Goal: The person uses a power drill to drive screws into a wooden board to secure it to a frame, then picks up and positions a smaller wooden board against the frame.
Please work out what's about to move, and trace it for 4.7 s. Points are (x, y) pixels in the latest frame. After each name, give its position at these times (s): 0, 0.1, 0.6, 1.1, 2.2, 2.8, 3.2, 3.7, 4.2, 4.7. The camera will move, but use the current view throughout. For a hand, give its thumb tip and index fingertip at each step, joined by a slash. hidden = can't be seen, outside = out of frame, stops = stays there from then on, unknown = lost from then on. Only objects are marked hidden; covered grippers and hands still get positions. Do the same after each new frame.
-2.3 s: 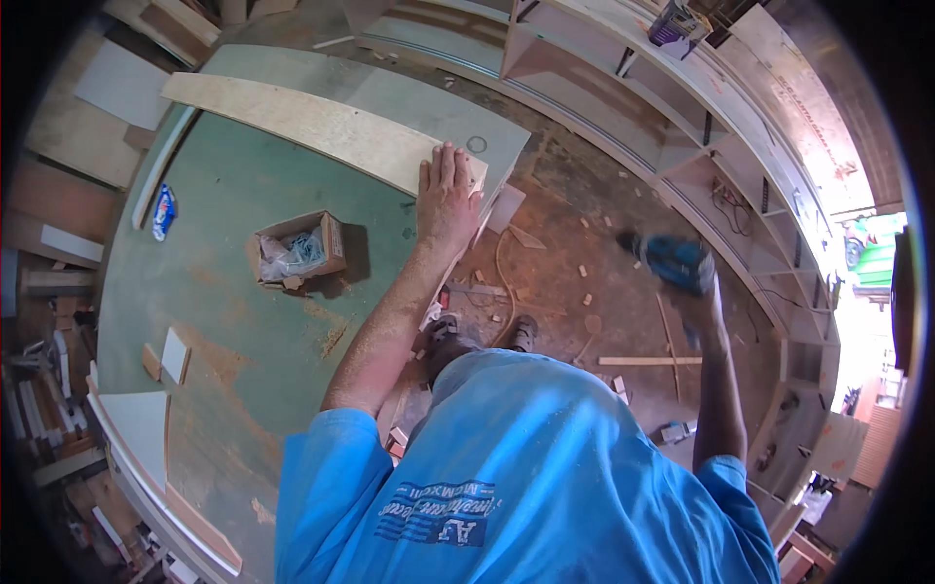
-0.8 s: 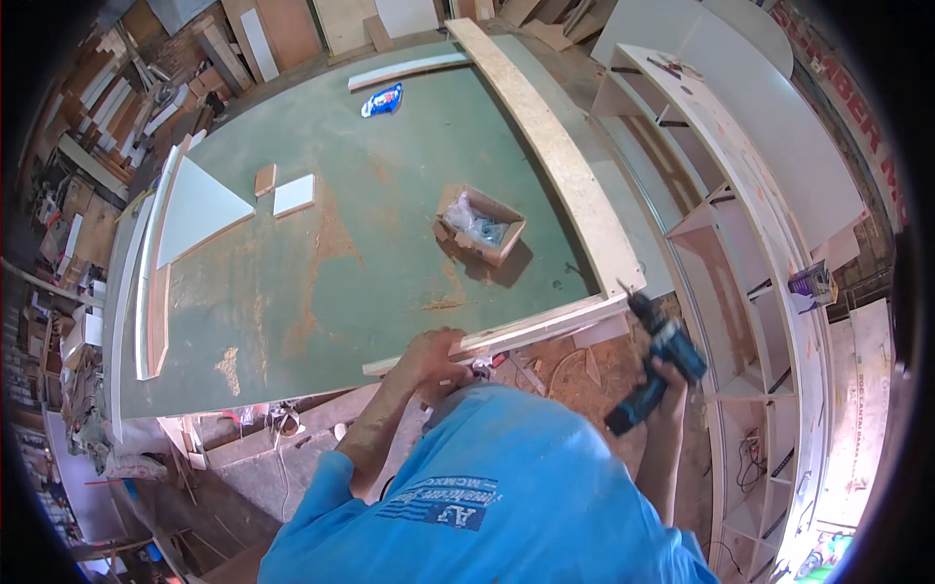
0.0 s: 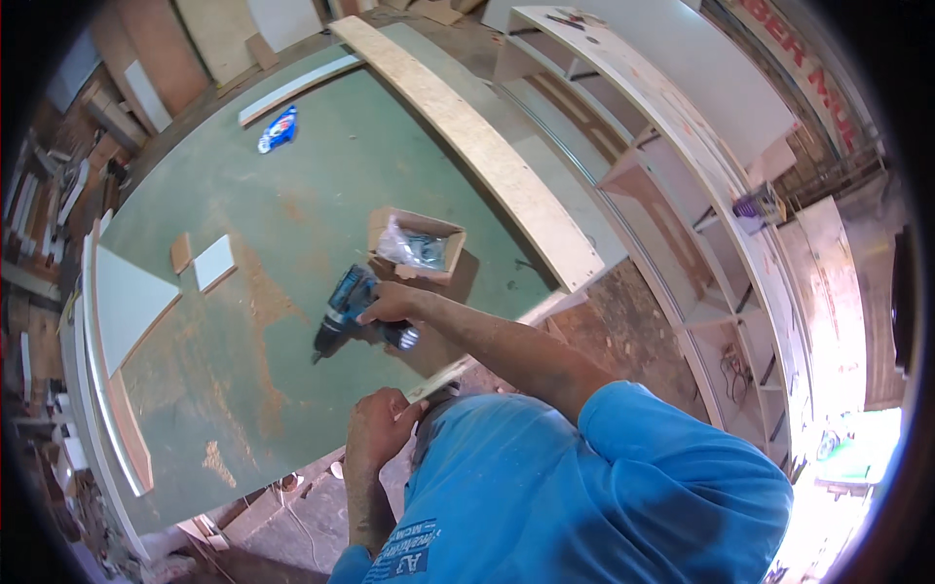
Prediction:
blue cordless drill: (352, 299) (350, 299) (345, 317) stops
long L-shaped wooden frame: (475, 143) (475, 149) (444, 153) (444, 153) (444, 153) (444, 153) (444, 153) (444, 153) (380, 160) (379, 155)
left hand: (424, 409)/(404, 415) (446, 401)/(427, 405) (541, 235)/(505, 213) (523, 201)/(477, 196) (484, 180)/(456, 172) (493, 174)/(484, 184) (466, 164)/(469, 189) (486, 122)/(487, 135) (543, 137)/(550, 140) (527, 127)/(530, 129)
right hand: (358, 318)/(365, 319) (380, 319)/(377, 303) (682, 332)/(677, 335) (657, 420)/(654, 424) (657, 229)/(657, 229) (575, 117)/(576, 116) (514, 73)/(520, 76) (350, 12)/(356, 16) (316, 43)/(319, 42) (324, 36)/(319, 38)

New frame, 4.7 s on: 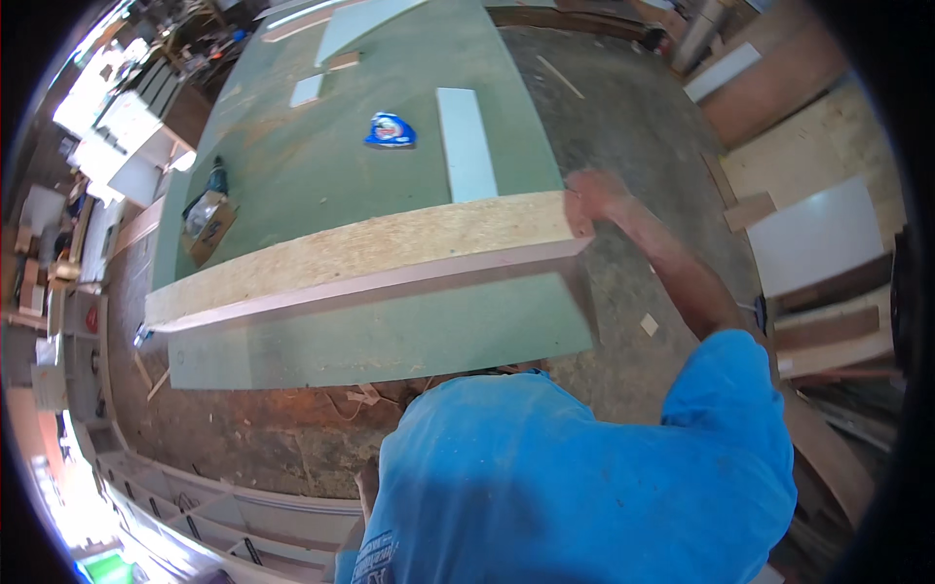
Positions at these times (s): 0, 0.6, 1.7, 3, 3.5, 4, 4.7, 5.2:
long L-shaped wooden frame: (365, 255) (357, 251) (352, 259) (369, 274) (348, 270) (356, 258) (255, 282) (255, 282)
short board with white and brown faces: (466, 146) (466, 146) (466, 146) (433, 109) (331, 68) (255, 235) (204, 363) (164, 403)
left hand: (371, 454)/(377, 460) (369, 440)/(376, 445) (307, 268)/(305, 269) (432, 116)/(415, 123) (330, 108)/(313, 101) (279, 271)/(259, 255) (246, 432)/(223, 422) (154, 502)/(163, 495)
right hand: (574, 200)/(582, 195) (576, 193)/(586, 187) (569, 192)/(583, 189) (574, 204)/(580, 203) (573, 203)/(579, 197) (550, 175)/(551, 174) (232, 313)/(231, 316) (152, 351)/(153, 358)

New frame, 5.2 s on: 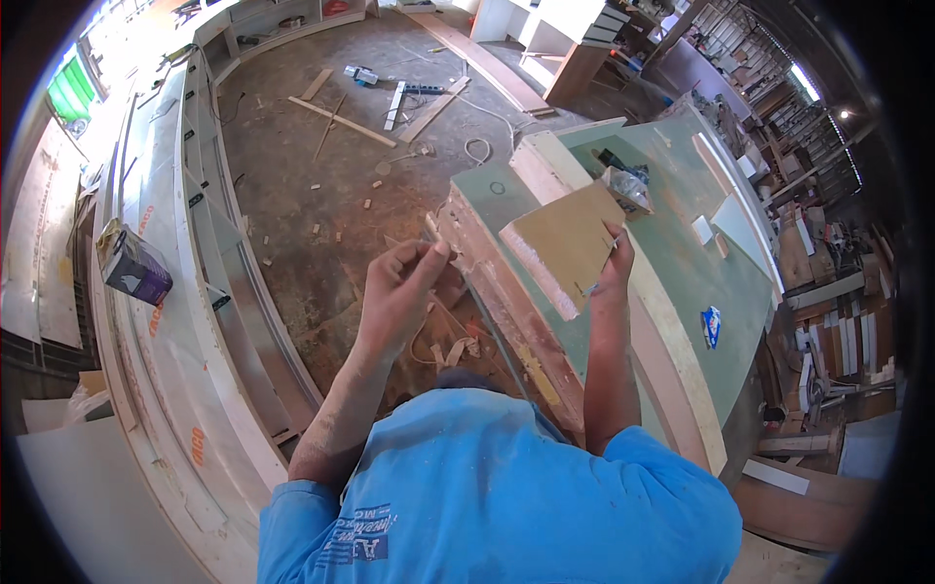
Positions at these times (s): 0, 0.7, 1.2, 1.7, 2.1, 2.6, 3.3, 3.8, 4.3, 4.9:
short board with white and brown faces: (570, 244) (455, 91) (442, 27) (520, 52) (587, 86) (646, 143) (659, 150) (640, 153) (602, 152) (611, 105)
left hand: (444, 250)/(452, 260) (444, 94)/(447, 110) (438, 36)/(444, 44) (518, 60)/(521, 66) (580, 83)/(575, 99) (653, 130)/(649, 144) (665, 143)/(657, 149) (654, 150)/(645, 154) (623, 153)/(618, 152) (619, 117)/(617, 117)
right hand: (612, 218)/(597, 213) (489, 90)/(471, 93) (448, 109)/(445, 110) (488, 72)/(483, 78) (556, 105)/(556, 108) (566, 106)/(567, 110) (596, 148)/(593, 157) (618, 127)/(617, 135) (535, 133)/(531, 139) (590, 103)/(589, 116)

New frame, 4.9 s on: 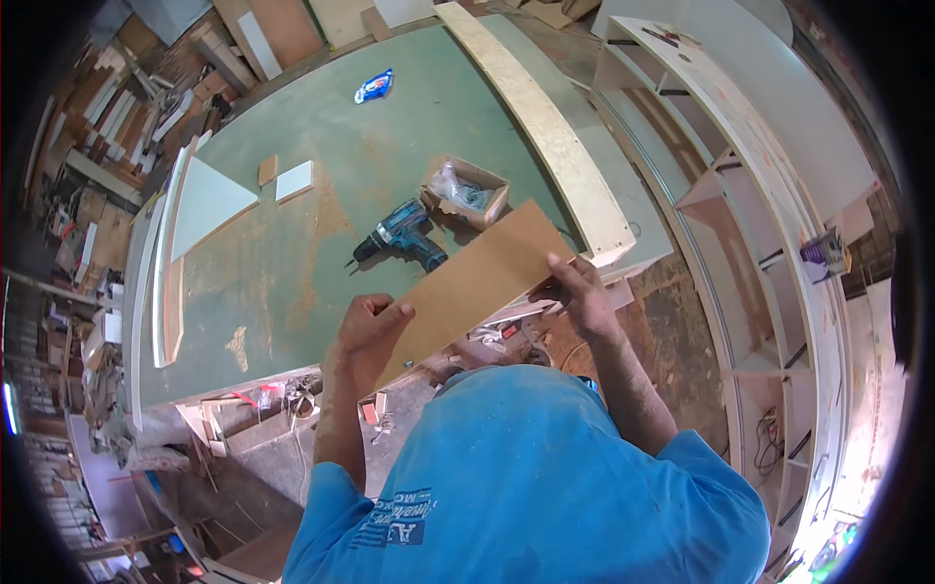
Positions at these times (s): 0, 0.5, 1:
short board with white and brown faces: (456, 295) (365, 348) (360, 396)
left hand: (410, 306)/(397, 323) (350, 343)/(357, 363) (330, 395)/(349, 412)
right hand: (553, 257)/(536, 261) (393, 307)/(392, 308) (404, 128)/(405, 123)

